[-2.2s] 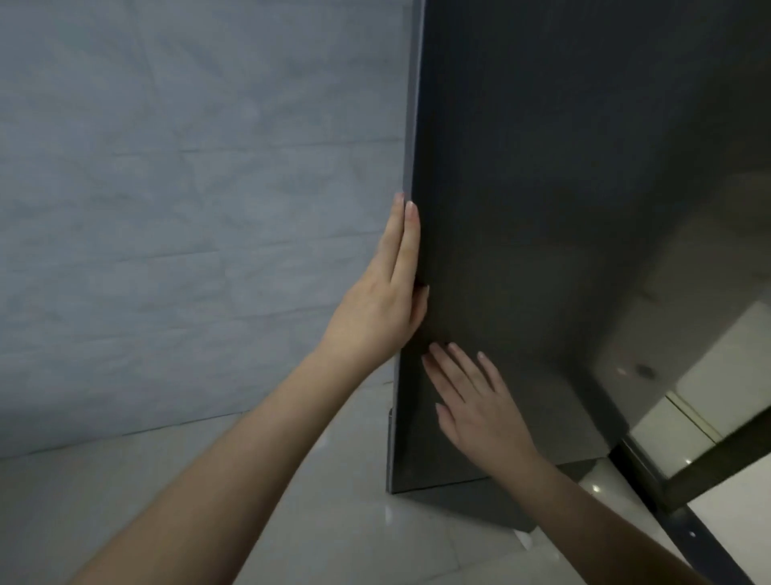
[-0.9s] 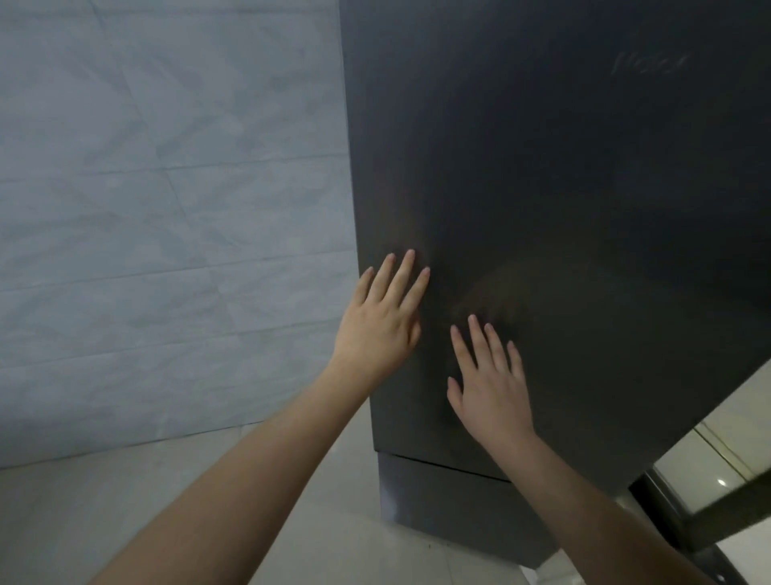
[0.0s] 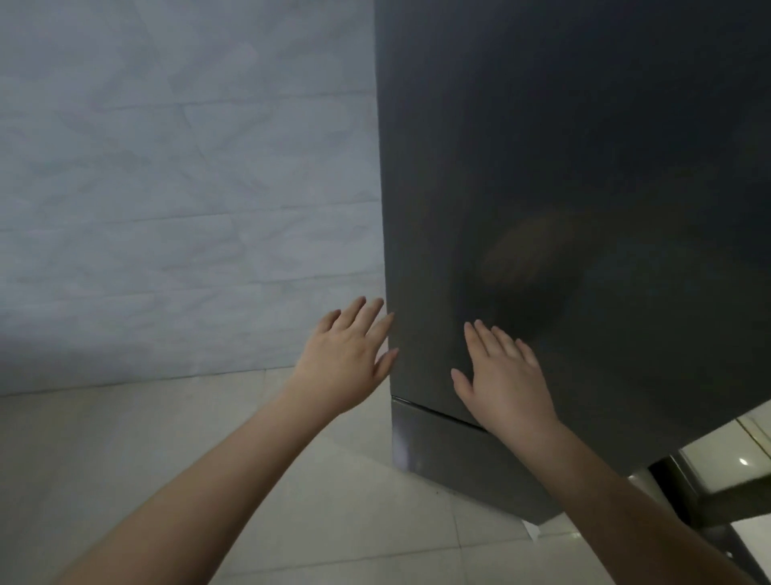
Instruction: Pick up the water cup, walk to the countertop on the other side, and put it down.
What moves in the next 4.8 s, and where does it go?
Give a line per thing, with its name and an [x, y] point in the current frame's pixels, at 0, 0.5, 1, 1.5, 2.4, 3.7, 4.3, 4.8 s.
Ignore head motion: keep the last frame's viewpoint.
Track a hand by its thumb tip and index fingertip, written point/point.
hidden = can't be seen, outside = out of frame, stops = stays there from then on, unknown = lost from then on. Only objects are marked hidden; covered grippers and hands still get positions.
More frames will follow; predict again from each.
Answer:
left hand: [393, 346]/[383, 317] [300, 430]/[293, 398] [125, 481]/[124, 442] outside outside unknown
right hand: [454, 362]/[469, 315] [373, 419]/[378, 387] [218, 452]/[234, 419] [16, 534]/[36, 490] outside unknown

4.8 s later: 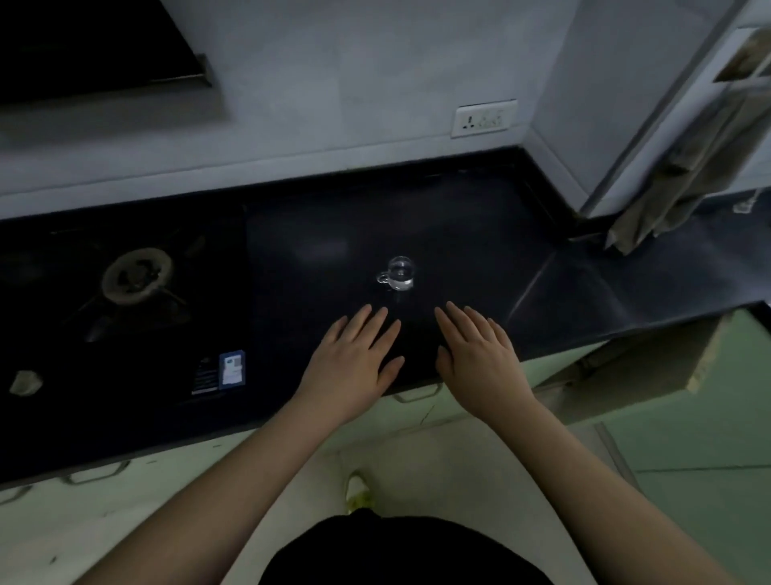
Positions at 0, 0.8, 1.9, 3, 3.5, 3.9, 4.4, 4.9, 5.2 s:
small glass cup with handle: [400, 274] [400, 274] [401, 273] [407, 248] [409, 237] [407, 234] [389, 236] [329, 274] [252, 361]
left hand: [403, 358]/[397, 318] [377, 289]/[371, 263] [387, 269]/[388, 279] [390, 255]/[397, 265] [391, 241]/[398, 252] [390, 237]/[397, 249] [370, 243]/[381, 253] [306, 283]/[319, 296] [230, 380]/[244, 399]
right hand: [440, 348]/[442, 309] [412, 281]/[413, 251] [435, 270]/[429, 261] [431, 251]/[422, 249] [420, 237]/[414, 236] [419, 238]/[412, 235] [400, 234]/[392, 234] [343, 276]/[332, 271] [271, 358]/[257, 354]

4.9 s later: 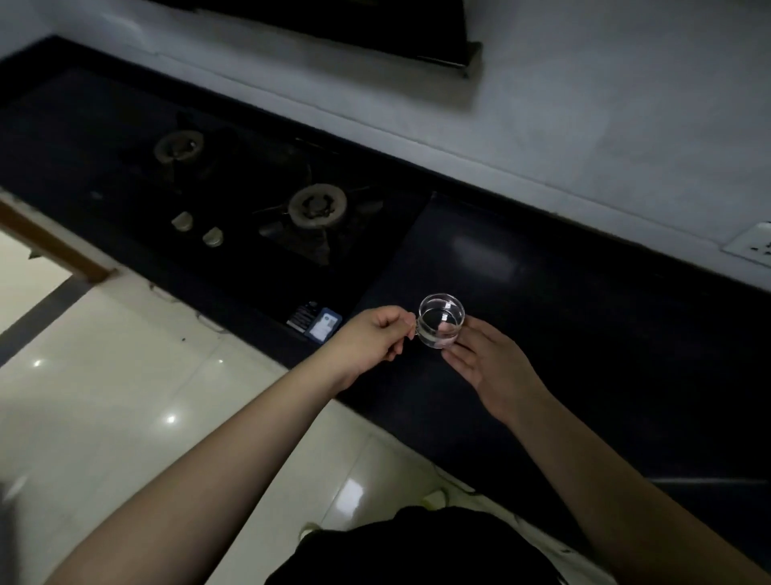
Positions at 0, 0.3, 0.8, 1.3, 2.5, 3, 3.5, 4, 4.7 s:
small glass cup with handle: [440, 321] [320, 350] [82, 451] outside outside outside outside outside outside
left hand: [412, 316]/[414, 337] [292, 354]/[289, 379] [33, 472]/[43, 499] outside outside outside outside outside outside
right hand: [453, 332]/[447, 318] [337, 357]/[332, 343] [109, 439]/[112, 432] [14, 456]/[9, 453] outside outside outside outside outside

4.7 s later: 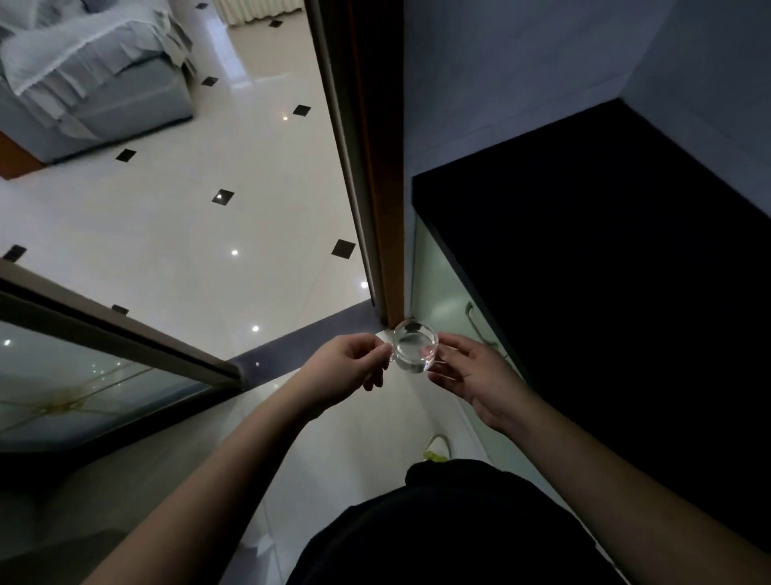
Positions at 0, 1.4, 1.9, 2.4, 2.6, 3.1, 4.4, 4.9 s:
small glass cup with handle: [414, 345] [495, 210] [503, 198] [505, 192] [503, 191] [504, 185] [496, 175] [496, 175]
left hand: [391, 344]/[387, 370] [475, 188]/[468, 200] [486, 179]/[486, 188] [490, 180]/[489, 189] [490, 181]/[491, 189] [490, 179]/[493, 187] [475, 192]/[476, 201] [486, 243]/[489, 222]
right hand: [436, 348]/[426, 338] [506, 197]/[505, 194] [520, 189]/[515, 183] [524, 185]/[517, 174] [522, 185]/[514, 175] [519, 178]/[513, 160] [516, 195]/[508, 195] [513, 254]/[524, 244]

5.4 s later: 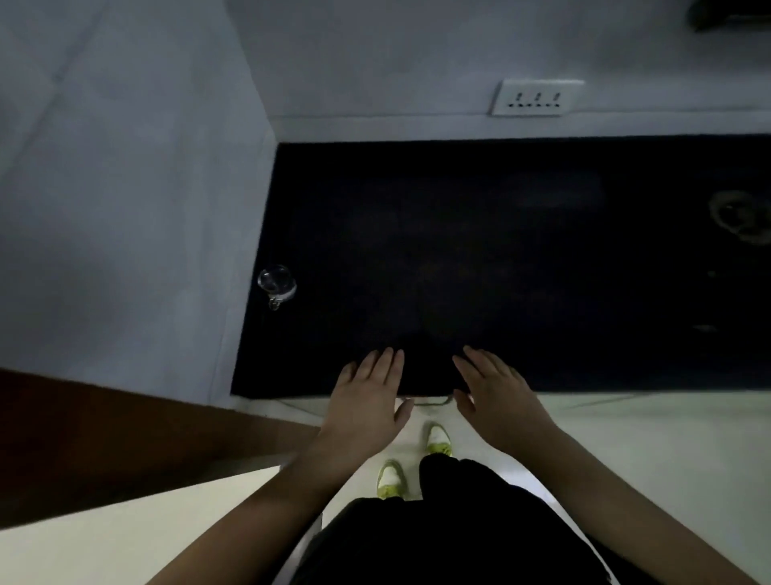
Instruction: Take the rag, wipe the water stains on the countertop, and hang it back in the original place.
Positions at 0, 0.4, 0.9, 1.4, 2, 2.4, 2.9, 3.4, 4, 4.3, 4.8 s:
left hand: [413, 393]/[399, 345] [501, 441]/[496, 383] [667, 569]/[684, 499] outside outside outside outside outside outside outside outside
right hand: [454, 387]/[454, 350] [545, 451]/[549, 403] outside outside outside outside outside outside outside outside outside

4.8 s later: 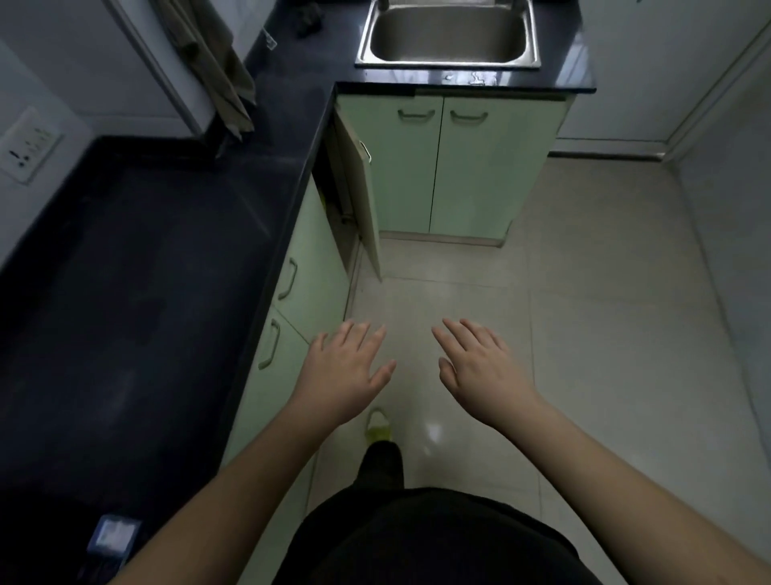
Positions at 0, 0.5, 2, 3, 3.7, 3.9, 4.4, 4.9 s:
grey-green cloth rag: [211, 60] [211, 60] [211, 60] [211, 60] [197, 73] [196, 73] [187, 54] [194, 35]
left hand: [392, 358]/[382, 318] [359, 225]/[356, 200] [288, 79]/[267, 70] [230, 43]/[202, 43] [165, 2]/[152, 8] [171, 7]/[169, 15] outside outside
right hand: [445, 360]/[443, 337] [399, 233]/[403, 226] [315, 61]/[299, 40] [245, 11]/outside outside outside outside outside

